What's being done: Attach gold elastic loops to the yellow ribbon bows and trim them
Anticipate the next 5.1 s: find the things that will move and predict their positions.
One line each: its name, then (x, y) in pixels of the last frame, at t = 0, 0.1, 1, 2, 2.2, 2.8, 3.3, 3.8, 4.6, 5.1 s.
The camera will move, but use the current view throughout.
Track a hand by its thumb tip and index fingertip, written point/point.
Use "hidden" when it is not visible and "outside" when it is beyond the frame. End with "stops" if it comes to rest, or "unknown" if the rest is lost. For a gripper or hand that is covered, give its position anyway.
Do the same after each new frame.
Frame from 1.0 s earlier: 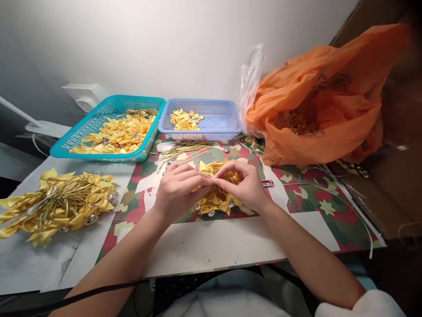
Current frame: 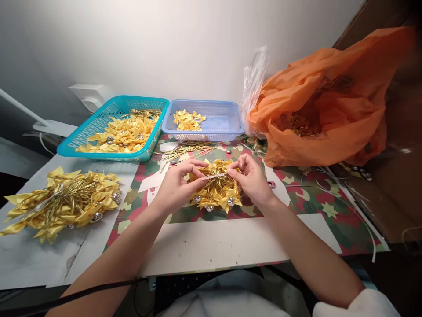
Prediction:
bundle of yellow bows tied with white string: (215, 186) (215, 185) (214, 185) (212, 186) (209, 187) (209, 190) (208, 188) (219, 174) (248, 169) (243, 169)
bundle of yellow bows tied with white string: (64, 203) (64, 203) (64, 203) (64, 203) (64, 203) (64, 203) (78, 204) (34, 201) (161, 177) (163, 175)
left hand: (208, 178)/(202, 185) (208, 177)/(202, 184) (207, 182)/(209, 187) (200, 171)/(203, 169) (194, 168)/(199, 170) (59, 199)/(76, 198) (67, 196)/(70, 200) (10, 184)/(18, 194) (160, 162)/(150, 175) (163, 165)/(154, 176)
right hand: (227, 170)/(241, 167) (227, 169)/(241, 168) (228, 173)/(216, 167) (218, 188)/(217, 170) (221, 183)/(207, 176) (217, 176)/(216, 180) (217, 176)/(215, 181) (229, 157)/(230, 164) (260, 155)/(260, 163) (256, 159)/(257, 168)

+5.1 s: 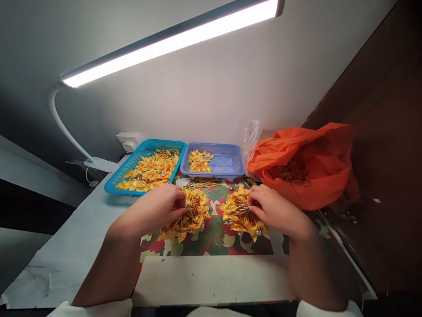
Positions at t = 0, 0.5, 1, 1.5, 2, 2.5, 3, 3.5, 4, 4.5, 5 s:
bundle of yellow bows tied with white string: (244, 212) (244, 213) (243, 215) (244, 215) (244, 218) (242, 221) (242, 222) (243, 220) (241, 223) (217, 230) (133, 224)
bundle of yellow bows tied with white string: (185, 215) (185, 215) (187, 218) (187, 220) (186, 224) (187, 225) (184, 224) (182, 224) (183, 224) (117, 252) (82, 249)
left hand: (185, 208)/(178, 216) (183, 207)/(176, 216) (184, 208)/(175, 216) (184, 207)/(175, 216) (185, 211)/(175, 221) (185, 211)/(174, 220) (182, 211)/(175, 219) (180, 208)/(172, 216) (181, 208)/(173, 217) (116, 235)/(105, 251) (88, 231)/(82, 241)
right hand: (254, 204)/(254, 212) (255, 203)/(254, 211) (254, 204)/(254, 213) (253, 205)/(254, 212) (253, 206)/(254, 212) (250, 209)/(253, 216) (251, 210)/(254, 216) (253, 206)/(254, 213) (250, 208)/(252, 215) (223, 212)/(224, 219) (139, 208)/(143, 211)

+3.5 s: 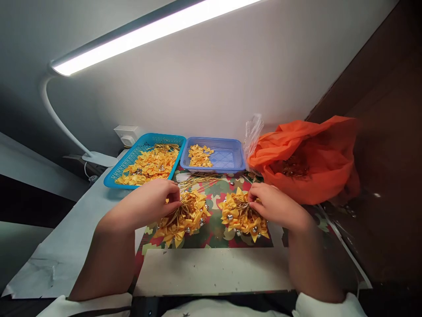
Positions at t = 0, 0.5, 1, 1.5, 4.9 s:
bundle of yellow bows tied with white string: (243, 214) (242, 217) (218, 224) (133, 219) (148, 210)
bundle of yellow bows tied with white string: (183, 217) (184, 218) (117, 246) (81, 243) (101, 234)
left hand: (180, 202)/(173, 210) (181, 202)/(173, 211) (117, 228)/(106, 244) (89, 225)/(83, 235) (153, 226)/(145, 209)
right hand: (253, 200)/(255, 207) (251, 202)/(253, 209) (224, 206)/(225, 213) (139, 202)/(143, 205) (312, 155)/(305, 145)

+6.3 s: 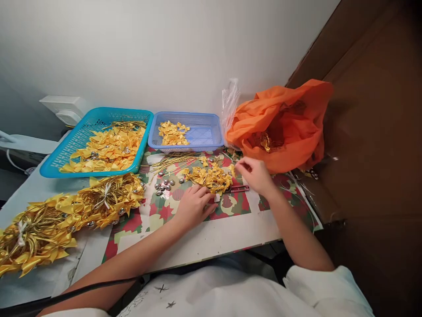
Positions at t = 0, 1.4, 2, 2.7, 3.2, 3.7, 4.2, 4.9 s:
small white paper scrap: hidden hidden (206, 188) (205, 194) (274, 130) hidden hidden hidden
left hand: (215, 204)/(214, 200) (187, 186)/(186, 198) (201, 184)/(200, 196) (214, 194)/(217, 192) (208, 185)/(207, 186) (204, 187)/(202, 184) (199, 194)/(196, 186) (198, 196)/(197, 191)
right hand: (239, 164)/(239, 170) (237, 164)/(235, 164) (210, 185)/(211, 191) (210, 190)/(210, 197) (279, 130)/(276, 134) (251, 154)/(246, 152) (201, 194)/(200, 193) (205, 196)/(201, 194)

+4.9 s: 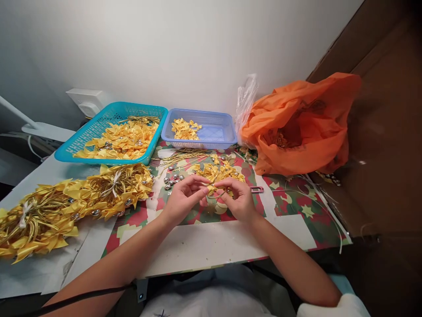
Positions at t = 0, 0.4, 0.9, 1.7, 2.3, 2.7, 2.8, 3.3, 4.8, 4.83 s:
yellow ribbon bow with gold loop: (212, 188) (217, 190) (215, 192) (220, 208) (222, 205) (222, 204) (221, 204) (219, 205) (223, 197) (224, 197)
pink-handled thread snips: (255, 189) (255, 189) (255, 189) (255, 189) (252, 191) (247, 203) (235, 209) (234, 206) (237, 211) (236, 213)
left hand: (211, 189)/(209, 185) (216, 197)/(214, 189) (215, 196)/(213, 190) (223, 211)/(224, 208) (226, 209)/(227, 203) (226, 208)/(226, 200) (227, 210)/(226, 200) (225, 211)/(226, 200) (224, 209)/(220, 207) (224, 209)/(221, 208)
right hand: (218, 191)/(213, 189) (218, 184)/(217, 182) (219, 189)/(220, 195) (217, 191)/(217, 195) (255, 193)/(257, 192) (256, 205)/(251, 198) (242, 213)/(240, 206) (238, 210)/(240, 206) (230, 210)/(229, 196) (226, 211)/(227, 197)

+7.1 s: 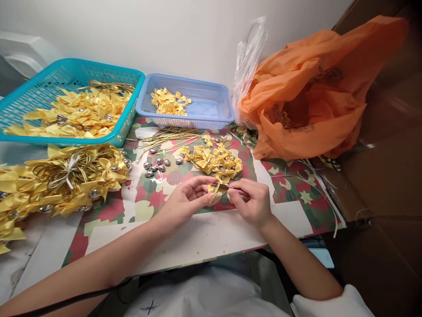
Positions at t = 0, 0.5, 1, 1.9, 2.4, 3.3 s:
yellow ribbon bow with gold loop: (214, 189) (211, 181) (213, 182) (211, 188) (206, 185) (208, 195)
pink-handled thread snips: (231, 188) (246, 177) (235, 185) (232, 188) (255, 164) (255, 164)
left hand: (216, 194)/(218, 182) (214, 189)/(212, 176) (216, 193)/(211, 185) (217, 192)/(208, 186) (215, 191)/(204, 186) (212, 189)/(208, 193)
right hand: (229, 189)/(227, 193) (247, 179)/(243, 185) (236, 187)/(234, 190) (232, 188)/(233, 195) (255, 169)/(249, 172) (248, 167)/(253, 169)

